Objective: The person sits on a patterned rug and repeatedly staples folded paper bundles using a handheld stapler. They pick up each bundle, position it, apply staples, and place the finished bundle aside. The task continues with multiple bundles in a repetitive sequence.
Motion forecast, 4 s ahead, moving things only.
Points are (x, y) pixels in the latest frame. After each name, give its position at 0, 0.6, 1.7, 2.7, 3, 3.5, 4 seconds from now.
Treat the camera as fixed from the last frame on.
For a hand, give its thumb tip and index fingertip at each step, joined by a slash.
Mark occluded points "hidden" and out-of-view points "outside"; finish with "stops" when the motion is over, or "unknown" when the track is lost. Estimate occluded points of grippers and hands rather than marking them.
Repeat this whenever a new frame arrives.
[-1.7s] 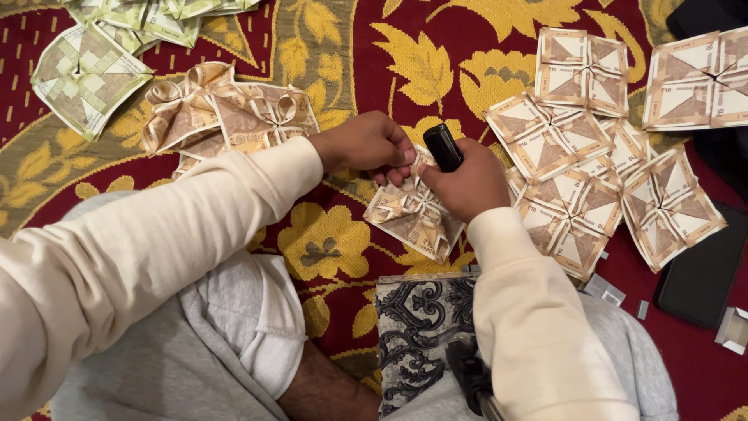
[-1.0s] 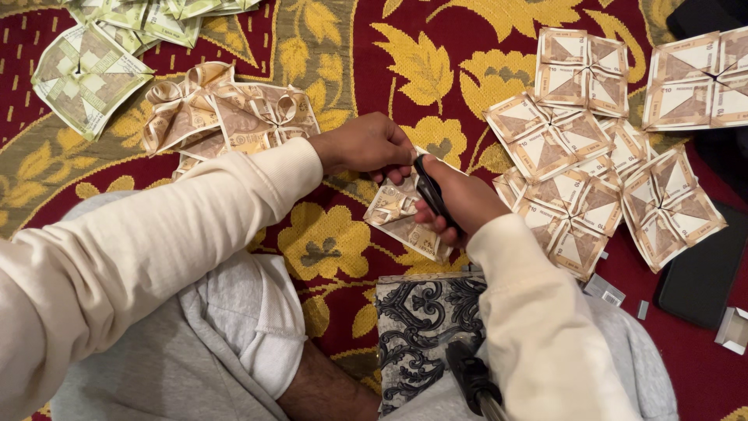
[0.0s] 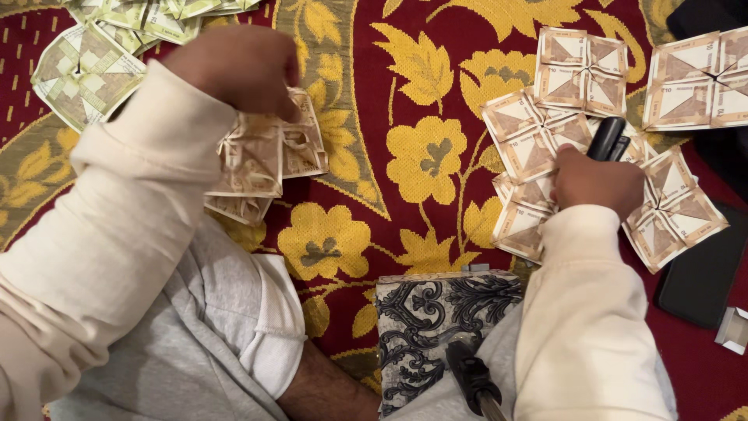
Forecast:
black handheld stapler: (607, 140) (517, 173) (449, 140) (469, 142) (457, 143) (458, 192) (429, 183)
folded brown banknote bundle: (243, 152) (222, 136) stops
folded brown banknote bundle: (538, 136) (444, 161) (425, 204) (428, 200) (427, 200) (423, 200) (418, 208)
left hand: (292, 121)/(283, 85) (422, 180)/(392, 204) (403, 184)/(410, 176) (418, 161)/(413, 162) (418, 154)/(417, 164) stops
right hand: (565, 151)/(569, 174) (476, 190)/(476, 195) (435, 153)/(457, 143) (432, 158)/(455, 163) (429, 163)/(449, 163) (461, 151)/(448, 197) (424, 155)/(426, 196)

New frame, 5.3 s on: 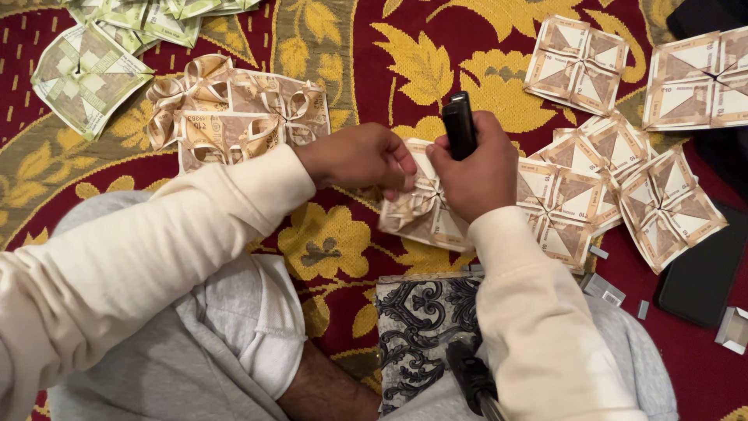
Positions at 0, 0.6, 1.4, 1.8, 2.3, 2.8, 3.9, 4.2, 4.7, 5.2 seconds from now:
black handheld stapler: (459, 126) (451, 141) (434, 191) (420, 182) (478, 145) (479, 139) (464, 136) (454, 143) (443, 147) (428, 188)
left hand: (403, 184)/(404, 180) (402, 163)/(399, 169) (401, 156)/(403, 164) (399, 159)/(403, 165) (390, 171)/(386, 192) (419, 159)/(394, 173) (410, 171)/(405, 178) (409, 170)/(405, 173) (406, 160)/(411, 167) (406, 157)/(410, 168)
right hand: (432, 150)/(454, 135) (418, 161)/(442, 158) (434, 164)/(431, 206) (414, 158)/(420, 200) (457, 163)/(467, 175) (450, 158)/(462, 170) (432, 155)/(444, 152) (423, 163)/(442, 164) (418, 166)/(440, 163) (429, 158)/(424, 201)

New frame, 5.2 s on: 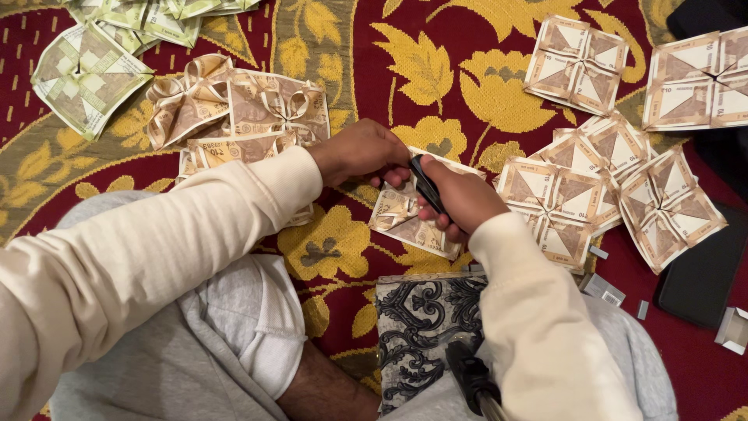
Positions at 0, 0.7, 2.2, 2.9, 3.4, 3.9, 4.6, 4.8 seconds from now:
black handheld stapler: (428, 187) (459, 176) (440, 143) (451, 145) (441, 150) (438, 184) (566, 153) (580, 170)
folded brown banknote bundle: (418, 205) (420, 184) (421, 207) (414, 207) (412, 210) (410, 207) (318, 152) (304, 120)
left hand: (406, 157)/(410, 167) (392, 151)/(398, 163) (402, 182)/(408, 184) (408, 166)/(405, 169) (410, 159)/(408, 171) (415, 144)/(416, 159) (338, 105)/(321, 97) (303, 100)/(307, 43)
right hand: (429, 158)/(424, 201) (458, 138)/(443, 179) (427, 161)/(446, 150) (425, 169)/(438, 166) (418, 166)/(439, 162) (441, 152)/(429, 196) (564, 182)/(588, 172) (568, 198)/(591, 203)

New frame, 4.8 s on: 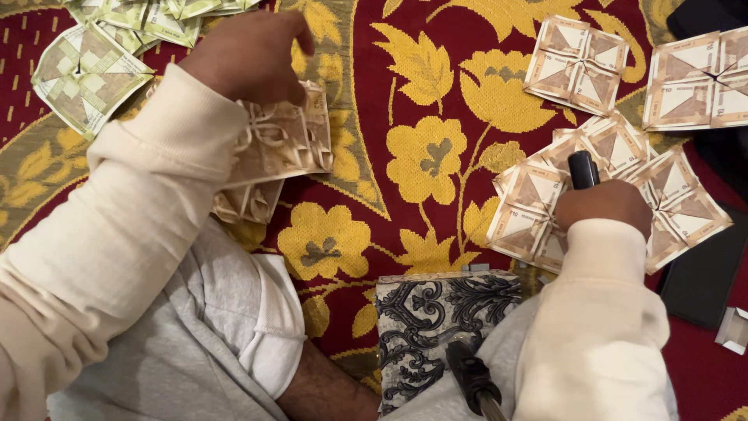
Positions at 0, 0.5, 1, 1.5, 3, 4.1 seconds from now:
black handheld stapler: (583, 171) (581, 168) (518, 176) (474, 145) (460, 140) (426, 176)
folded brown banknote bundle: (538, 216) (513, 194) (457, 204) (429, 200) (424, 199) (419, 205)
left hand: (305, 99)/(310, 42) (436, 222)/(422, 196) (430, 195)/(412, 203) (418, 184)/(386, 195) (409, 164)/(405, 168) (409, 151)/(409, 165)
right hand: (571, 199)/(593, 204) (561, 186)/(578, 208) (508, 212)/(518, 228) (454, 168)/(466, 174) (427, 158)/(444, 157) (425, 154)/(427, 194)

